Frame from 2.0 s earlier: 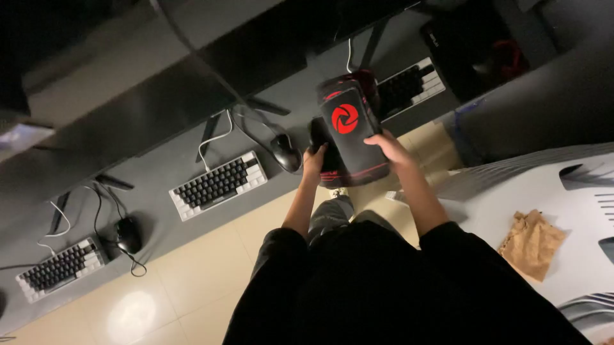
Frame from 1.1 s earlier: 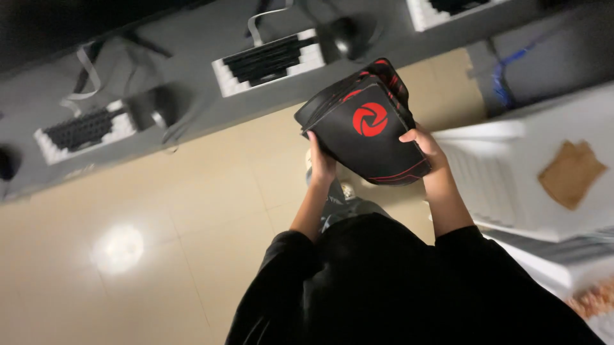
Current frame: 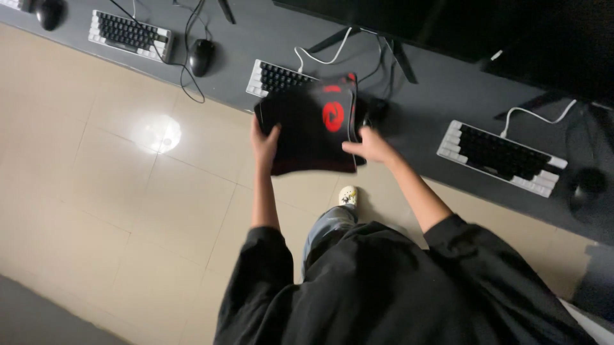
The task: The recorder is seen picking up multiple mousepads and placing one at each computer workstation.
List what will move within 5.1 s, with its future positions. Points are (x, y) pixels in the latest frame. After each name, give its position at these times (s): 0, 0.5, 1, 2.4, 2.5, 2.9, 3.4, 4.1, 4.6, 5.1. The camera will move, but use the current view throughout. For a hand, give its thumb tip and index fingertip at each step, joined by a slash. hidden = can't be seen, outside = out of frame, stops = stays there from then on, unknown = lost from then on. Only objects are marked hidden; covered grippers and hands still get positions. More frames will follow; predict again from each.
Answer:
stack of black and red mousepads: (311, 127) (312, 76) (280, 88) stops
black mousepad with solid red swirl logo: (309, 129) (316, 95) (315, 93) (431, 152) (440, 155) (488, 175) (514, 188) (559, 172) (511, 107) (491, 113)
black wired computer mouse: (587, 189) (587, 189) (587, 189) (587, 189) (587, 189) (587, 189) (587, 189) (490, 114) (511, 94) (518, 108)
left hand: (277, 125)/(263, 109) (286, 101)/(270, 89) (292, 121)/(279, 113) (365, 122)/(389, 126) (382, 137)/(385, 140) (390, 142)/(400, 150) (448, 134)/(446, 101) (460, 137)/(468, 102) (464, 105)/(461, 79) (476, 121)/(479, 90)
right hand: (345, 146)/(347, 136) (354, 115)/(366, 92) (348, 107)/(360, 101) (468, 170)/(470, 153) (476, 177)/(479, 158) (501, 181)/(495, 177) (518, 186)/(517, 193) (553, 182)/(563, 153) (514, 139)/(528, 138) (464, 152)/(478, 150)

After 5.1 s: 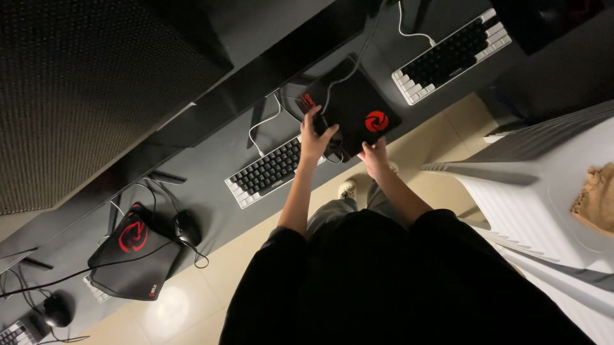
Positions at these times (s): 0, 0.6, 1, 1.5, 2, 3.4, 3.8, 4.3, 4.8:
black mousepad with solid red swirl logo: (347, 108) (359, 100) stops
black wired computer mouse: (319, 125) (337, 121) (340, 118) (342, 116) (347, 115) (351, 114) (350, 117) (345, 112) (346, 93)
left hand: (335, 127)/(318, 107) (353, 127)/(334, 102) (355, 127)/(337, 100) (355, 124)/(338, 99) (360, 142)/(340, 98) (358, 155)/(350, 112) (356, 163)/(352, 114) (353, 162)/(349, 116) (350, 171)/(348, 147)
right hand: (362, 141)/(370, 132) (360, 147)/(362, 155) (359, 145)/(361, 154) (358, 142)/(360, 149) (359, 146)/(356, 155) (369, 152)/(370, 145) (368, 150)/(370, 149) (363, 155)/(364, 153) (355, 173)/(355, 167)

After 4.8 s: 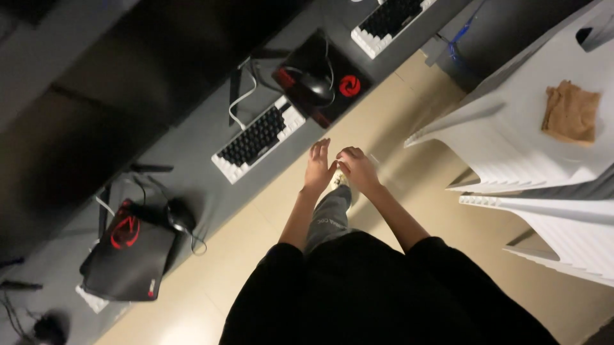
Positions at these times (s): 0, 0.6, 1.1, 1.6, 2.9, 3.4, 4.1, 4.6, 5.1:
stack of black and red mousepads: (128, 255) (128, 255) (128, 255) (236, 210) (250, 231) (210, 214) (159, 223) stops
black mousepad with red outline logo: (129, 257) (129, 257) (129, 257) (238, 211) (247, 235) (213, 215) (186, 203) (75, 290) (261, 236)
left hand: (336, 163)/(329, 140) (320, 182)/(318, 173) (266, 207)/(260, 205) (261, 205)/(261, 209) (282, 221)/(276, 226) (242, 202)/(240, 204) (246, 207)/(233, 212) (249, 213)/(249, 208) (298, 196)/(298, 195)
right hand: (340, 164)/(339, 158) (324, 185)/(320, 178) (297, 183)/(292, 178) (295, 148)/(301, 126) (302, 183)/(300, 173) (282, 150)/(282, 138) (285, 156)/(287, 145) (273, 192)/(260, 185) (338, 177)/(336, 172)

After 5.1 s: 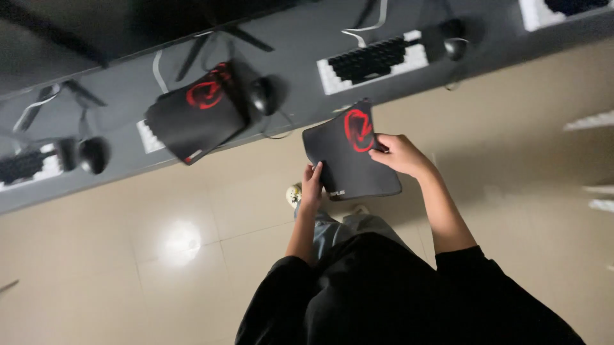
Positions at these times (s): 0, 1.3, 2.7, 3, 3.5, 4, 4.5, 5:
black mousepad with red outline logo: (350, 153) (469, 72) (403, 70) (401, 71) (406, 67) (412, 67) (417, 64) (408, 65)
black wired computer mouse: (454, 40) (421, 50) (438, 37) (424, 59) (426, 60) (417, 52) (415, 49) (410, 59)
left hand: (319, 164)/(319, 164) (391, 92)/(373, 69) (399, 86)/(380, 63) (405, 95)/(379, 65) (411, 90)/(383, 60) (405, 81)/(373, 56) (407, 80)/(376, 53) (408, 85)/(378, 57)
right hand: (370, 156)/(369, 150) (495, 83)/(501, 63) (398, 111)/(407, 100) (405, 111)/(409, 111) (420, 106)/(428, 102) (379, 125)/(385, 94) (390, 108)/(391, 102) (381, 127)/(386, 109)

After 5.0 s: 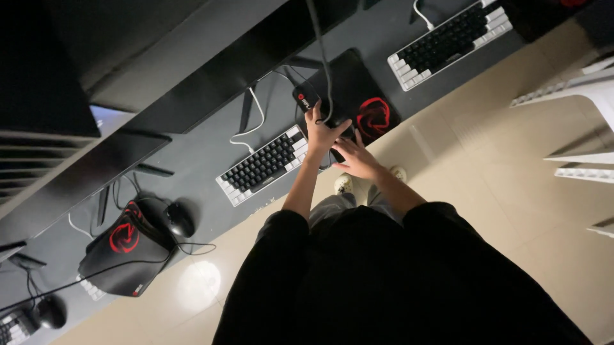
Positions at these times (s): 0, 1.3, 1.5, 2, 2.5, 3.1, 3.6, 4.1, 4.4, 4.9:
stack of black and red mousepads: (126, 251) (126, 251) (126, 251) (126, 251) (126, 251) (126, 251) (126, 251) (126, 251) (306, 134) (307, 127)
black mousepad with red outline logo: (346, 103) (341, 106) (341, 107) (340, 115) (340, 115) (340, 115) (340, 115) (340, 115) hidden hidden
black mousepad with red outline logo: (126, 254) (126, 254) (126, 254) (126, 254) (126, 254) (126, 254) (126, 254) (126, 254) (307, 136) (307, 129)
black wired computer mouse: (329, 114) (334, 121) (334, 121) (336, 122) (337, 124) (368, 82) (368, 82) hidden hidden hidden
left hand: (349, 123)/(317, 100) (352, 133)/(325, 106) (352, 134)/(325, 106) (352, 129)/(325, 108) (351, 132)/(324, 111) (348, 154)/(342, 138) (343, 168)/(342, 160) (305, 178)/(295, 172) (286, 171)/(274, 172) (296, 157)/(291, 161)
right hand: (334, 164)/(335, 147) (353, 156)/(354, 149) (353, 155)/(356, 152) (353, 160)/(356, 159) (356, 160)/(358, 158) (355, 154)/(351, 144) (351, 172)/(348, 163) (341, 161)/(337, 148) (335, 128)/(341, 105) (336, 122)/(351, 109)

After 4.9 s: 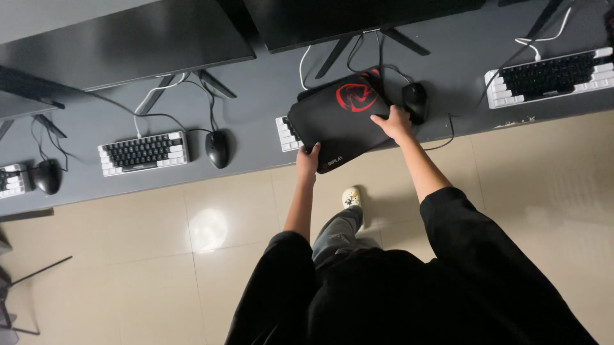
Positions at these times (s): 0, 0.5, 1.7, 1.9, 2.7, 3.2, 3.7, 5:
stack of black and red mousepads: (340, 120) (343, 126) (277, 213) (277, 213) (244, 200) stops
black mousepad with red outline logo: (340, 123) (343, 129) (275, 223) (273, 226) (268, 212) (293, 222) (338, 239) (414, 238)
black wired computer mouse: (414, 102) (414, 102) (414, 102) (414, 102) (414, 102) (414, 102) (414, 102) (367, 187)
left hand: (318, 143)/(313, 145) (321, 141)/(315, 133) (254, 223)/(251, 217) (255, 231)/(252, 226) (255, 216)/(252, 203) (275, 206)/(275, 196) (326, 190)/(331, 180) (377, 188)/(371, 156)
right hand: (370, 118)/(390, 108) (373, 130)/(386, 118) (309, 202)/(315, 192) (318, 203)/(324, 186) (311, 191)/(314, 191) (326, 210)/(326, 211) (369, 213)/(380, 217) (416, 186)/(416, 191)

